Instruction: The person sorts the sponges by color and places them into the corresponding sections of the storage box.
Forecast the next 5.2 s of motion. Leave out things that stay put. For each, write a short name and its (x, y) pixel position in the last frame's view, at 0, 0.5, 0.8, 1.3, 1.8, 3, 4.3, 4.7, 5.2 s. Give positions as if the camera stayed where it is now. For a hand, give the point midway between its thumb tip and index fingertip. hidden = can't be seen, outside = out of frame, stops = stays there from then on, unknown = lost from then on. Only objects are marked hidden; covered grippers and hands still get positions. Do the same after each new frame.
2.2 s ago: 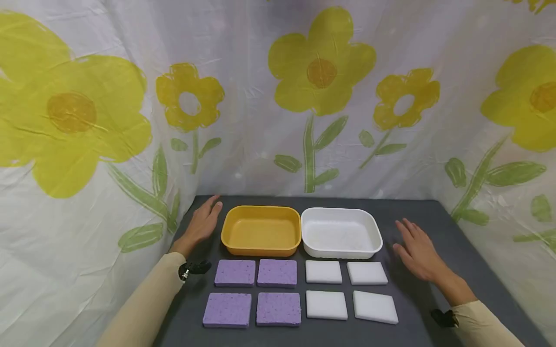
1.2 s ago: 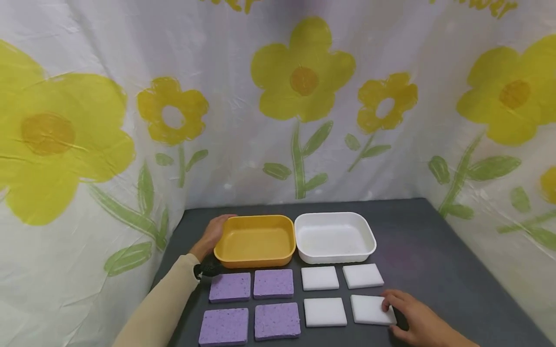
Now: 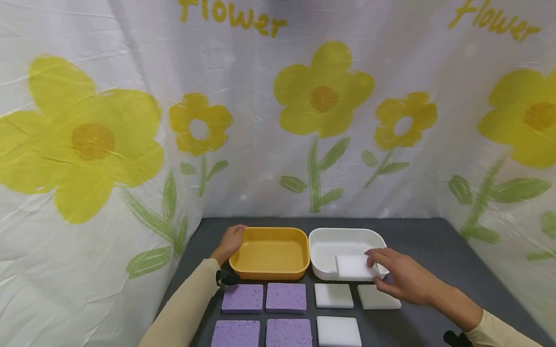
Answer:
white sponge: (356, 267) (325, 251) (310, 244) (284, 244) (270, 243) (253, 252) stops
right hand: (366, 273) (332, 257) (316, 250) (289, 250) (275, 247) (258, 255) (291, 230) (326, 224) (360, 226)

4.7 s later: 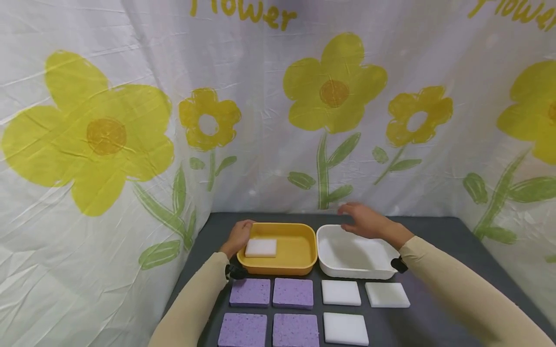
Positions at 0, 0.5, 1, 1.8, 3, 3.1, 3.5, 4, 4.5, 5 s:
white sponge: (387, 294) (387, 294) (387, 294) (387, 294) (387, 294) (387, 294) (389, 297) (395, 300) (424, 292) (432, 262)
right hand: (334, 221) (369, 224) (392, 235) (409, 268) (393, 293) (393, 293) (391, 292) (398, 295) (426, 286) (430, 258)

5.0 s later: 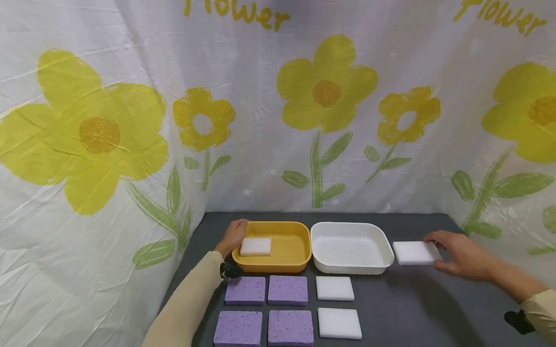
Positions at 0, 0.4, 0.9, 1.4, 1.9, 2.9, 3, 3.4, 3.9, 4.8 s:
white sponge: (417, 253) (393, 234) (351, 227) (327, 228) (305, 232) (268, 241) (266, 241) (258, 241) stops
right hand: (420, 253) (397, 234) (356, 227) (332, 227) (309, 233) (273, 242) (271, 241) (264, 240) (261, 243) (273, 240)

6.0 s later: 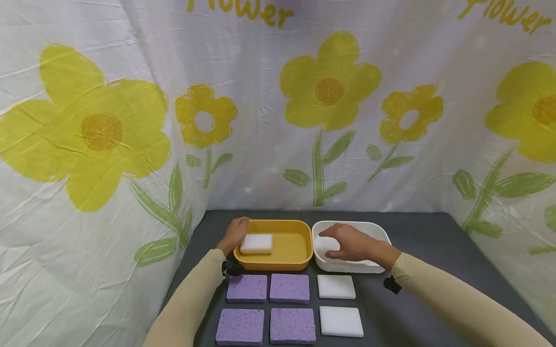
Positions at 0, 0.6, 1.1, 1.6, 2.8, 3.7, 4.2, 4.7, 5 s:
white sponge: (341, 321) (341, 321) (341, 321) (341, 321) (341, 322) (335, 275) (322, 249) (310, 238) (304, 237)
right hand: (317, 244) (336, 263) (345, 280) (344, 307) (339, 320) (336, 276) (322, 250) (310, 239) (304, 237)

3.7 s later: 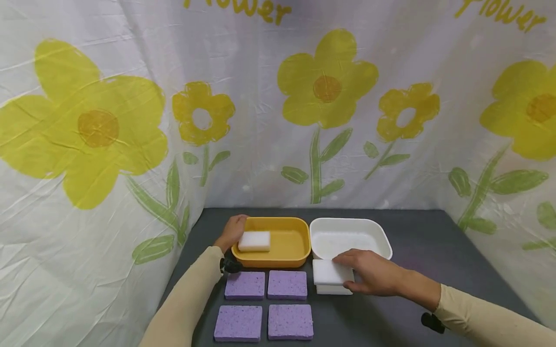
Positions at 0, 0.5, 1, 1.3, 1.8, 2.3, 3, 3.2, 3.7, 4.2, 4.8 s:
white sponge: (333, 272) (319, 246) (308, 235) (302, 234) (294, 234) (290, 239) (287, 240) stops
right hand: (333, 273) (319, 247) (308, 236) (302, 234) (294, 234) (291, 239) (289, 243) (288, 244) (284, 244) (286, 239) (300, 244)

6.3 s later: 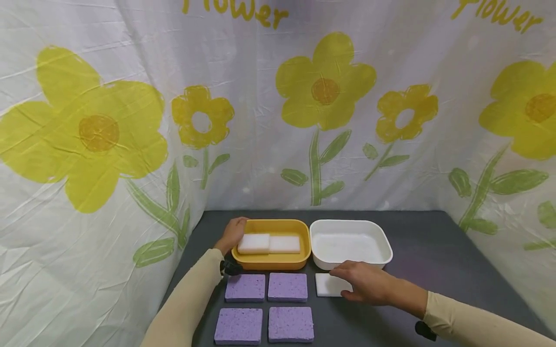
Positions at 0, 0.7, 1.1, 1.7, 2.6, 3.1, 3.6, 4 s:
white sponge: (333, 285) (333, 285) (332, 288) (329, 277) (309, 244) (303, 235) (293, 237) (288, 238)
right hand: (330, 282) (333, 289) (333, 290) (330, 278) (309, 247) (304, 238) (293, 239) (288, 239)

